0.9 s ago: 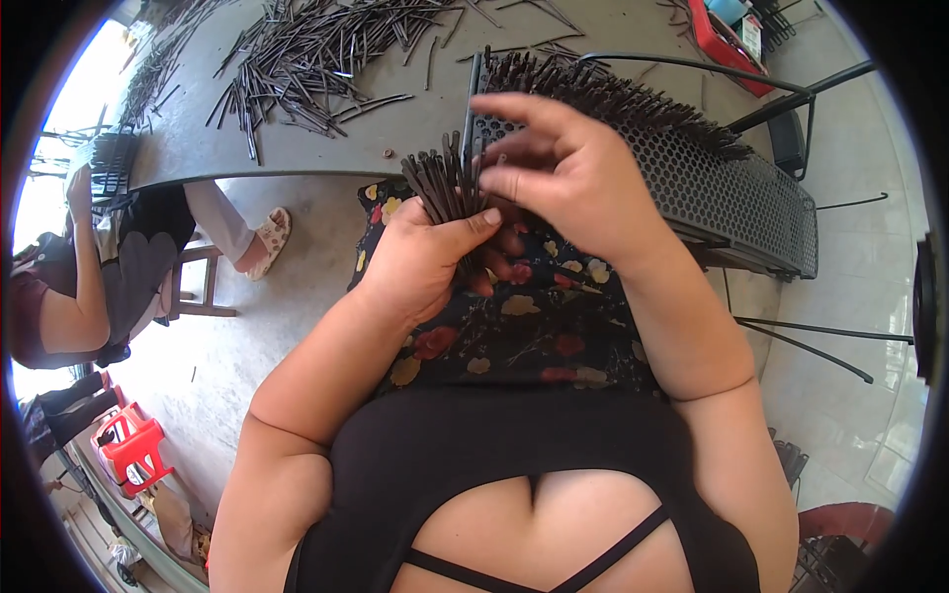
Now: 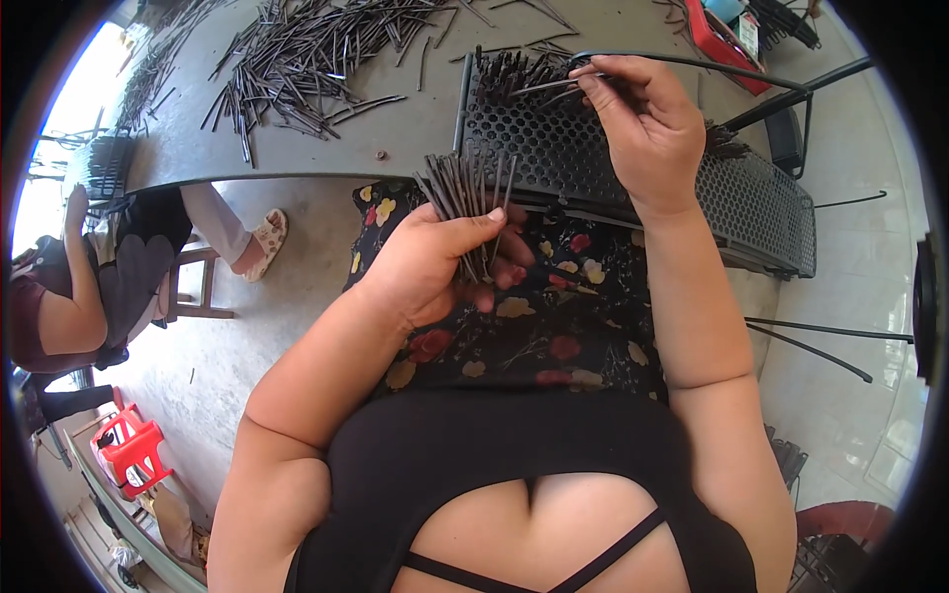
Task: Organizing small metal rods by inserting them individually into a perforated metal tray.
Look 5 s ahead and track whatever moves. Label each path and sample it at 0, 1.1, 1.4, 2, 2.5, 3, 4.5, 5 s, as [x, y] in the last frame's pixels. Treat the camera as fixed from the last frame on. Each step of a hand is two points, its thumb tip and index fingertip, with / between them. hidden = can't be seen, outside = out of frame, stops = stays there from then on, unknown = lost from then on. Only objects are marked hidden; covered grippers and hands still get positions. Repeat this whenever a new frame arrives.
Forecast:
pair of thin metal rods: [555, 87] [530, 72] hidden hidden hidden hidden hidden hidden
pair of thin metal rods: hidden hidden hidden [590, 111] [590, 88] hidden hidden hidden
left hand: [498, 213]/[517, 219] [498, 215]/[507, 221] [493, 213]/[505, 220] [500, 213]/[516, 220] [500, 218]/[514, 225] [510, 223]/[528, 225] [514, 223]/[528, 236] [512, 226]/[524, 239]
right hand: [583, 79]/[595, 63] [546, 72]/[550, 64] [534, 83]/[534, 71] [605, 92]/[610, 72] [602, 76]/[611, 61] [524, 174]/[519, 131] [659, 111]/[665, 99] [650, 119]/[654, 109]

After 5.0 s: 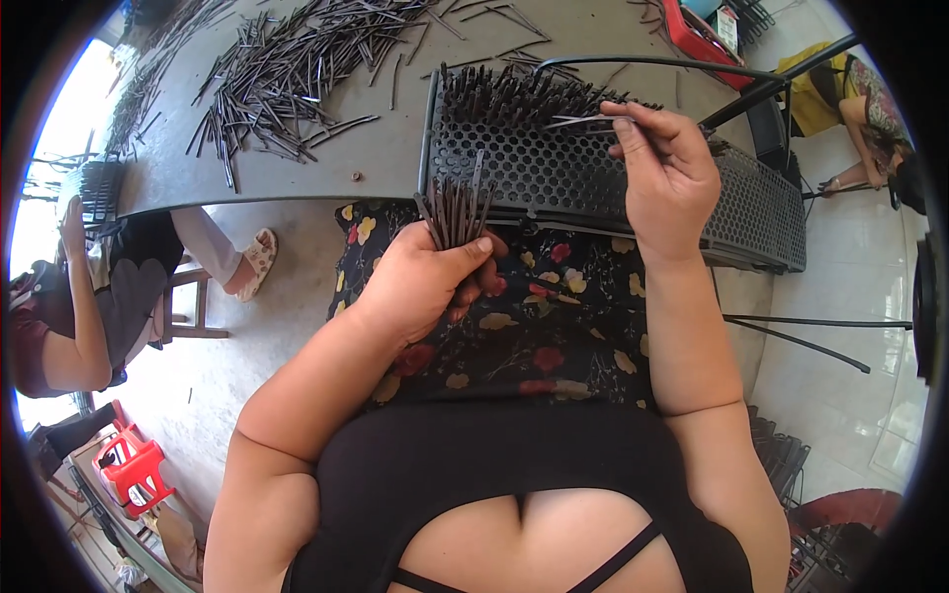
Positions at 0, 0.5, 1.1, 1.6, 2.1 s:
right hand: [620, 124]/[623, 113] [605, 134]/[607, 124] [567, 96]/[562, 78] [561, 106]/[559, 82] [641, 107]/[650, 91]

